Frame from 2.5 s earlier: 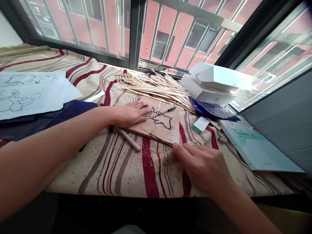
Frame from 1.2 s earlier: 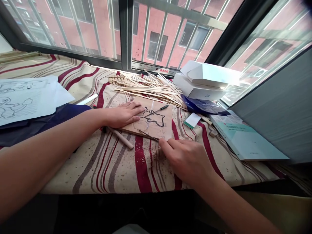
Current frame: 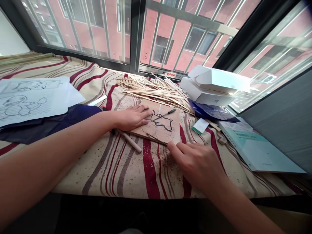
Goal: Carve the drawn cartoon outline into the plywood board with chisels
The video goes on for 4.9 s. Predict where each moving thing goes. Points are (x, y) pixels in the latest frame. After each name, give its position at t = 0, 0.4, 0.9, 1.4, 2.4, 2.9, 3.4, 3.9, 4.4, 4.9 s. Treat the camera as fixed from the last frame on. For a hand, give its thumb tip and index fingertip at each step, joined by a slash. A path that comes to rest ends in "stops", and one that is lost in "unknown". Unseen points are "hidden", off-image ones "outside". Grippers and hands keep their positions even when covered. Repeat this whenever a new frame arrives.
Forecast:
flat metal needle file: (158, 140) (155, 138) (152, 138) (148, 139) (161, 139) (166, 139) (163, 140) (160, 138) (164, 140) (160, 138)
right hand: (180, 146)/(171, 150) (181, 148)/(171, 149) (172, 149)/(163, 147) (164, 154)/(156, 146) (172, 146)/(173, 146) (180, 143)/(180, 149) (176, 146)/(180, 157) (173, 144)/(178, 154) (178, 145)/(183, 154) (180, 146)/(182, 156)

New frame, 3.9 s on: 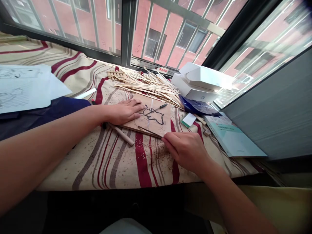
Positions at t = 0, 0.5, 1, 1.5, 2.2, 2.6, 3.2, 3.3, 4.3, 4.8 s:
flat metal needle file: (152, 133) (156, 134) (152, 133) (154, 135) (158, 125) (156, 122) (158, 120) (156, 112) (159, 123) (159, 122)
right hand: (164, 138)/(169, 147) (169, 139)/(173, 147) (170, 139)/(173, 149) (173, 141)/(171, 152) (168, 123)/(169, 128) (165, 117)/(168, 121) (164, 117)/(170, 120) (164, 118)/(169, 121) (178, 129)/(184, 134) (179, 131)/(180, 135)

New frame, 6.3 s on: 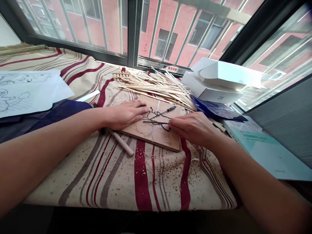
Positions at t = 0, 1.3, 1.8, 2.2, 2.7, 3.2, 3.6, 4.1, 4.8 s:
flat metal needle file: (157, 122) (152, 119) (152, 119) (154, 117) (150, 119) (164, 122) (163, 123) (153, 125) (161, 125)
right hand: (174, 124)/(179, 130) (160, 116)/(166, 120) (162, 115)/(168, 119) (161, 117)/(168, 121) (162, 117)/(170, 121) (175, 123)/(189, 126) (174, 126)/(187, 130) (177, 128)/(187, 133) (183, 129)/(191, 136)

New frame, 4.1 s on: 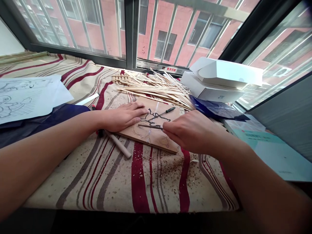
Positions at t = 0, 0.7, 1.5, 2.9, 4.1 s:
flat metal needle file: (151, 127) (160, 126) (164, 122) (167, 121) (163, 126)
right hand: (175, 129)/(185, 134) (181, 130)/(189, 137) (176, 122)/(180, 126) (179, 120)/(186, 123) (178, 128)/(191, 134)

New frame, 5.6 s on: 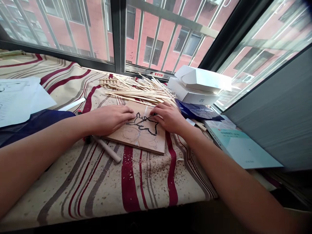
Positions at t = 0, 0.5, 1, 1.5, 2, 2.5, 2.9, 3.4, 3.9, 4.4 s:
wooden-handled chisel: (107, 149) (107, 149) (119, 143) (148, 115) (152, 108) (145, 118) (142, 122) hidden hidden hidden
thin black-handled needle tool: (150, 116) (159, 119) (156, 114) hidden hidden hidden hidden (146, 109) (149, 106) (152, 107)
left hand: (129, 120)/(136, 119) (126, 118)/(130, 119) (119, 143)/(115, 143) (149, 121)/(147, 112) (130, 119)/(132, 117) (135, 123)/(135, 123) (135, 127)/(136, 125) (125, 144)/(138, 120) (123, 142)/(138, 120) (122, 138)/(138, 123)
right hand: (155, 116)/(152, 115) (162, 119)/(161, 121) (159, 116)/(156, 113) (156, 104)/(151, 108) (158, 56)/(147, 92) (135, 89)/(138, 105) (136, 87)/(138, 111) (154, 111)/(152, 112) (159, 108)/(156, 109) (161, 107)/(161, 108)

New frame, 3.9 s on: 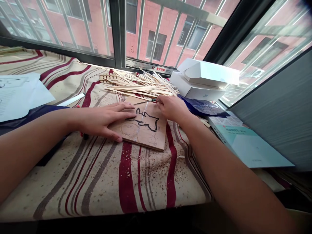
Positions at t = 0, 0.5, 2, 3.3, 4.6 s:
plywood board with cartoon outline: (139, 124) (141, 124) (141, 128) (139, 133) (139, 133)
wooden-handled chisel: hidden hidden (124, 99) (121, 103) (120, 106)
thin black-handled needle tool: (149, 101) (152, 102) hidden (156, 112) (156, 112)
left hand: (121, 138)/(138, 115) (121, 134)/(137, 119) (119, 117)/(126, 113) (120, 117)/(122, 119) (123, 114)/(125, 118)
right hand: (159, 104)/(157, 105) (162, 102)/(161, 104) (94, 55)/(109, 84) (103, 63)/(112, 88) (89, 66)/(106, 86)

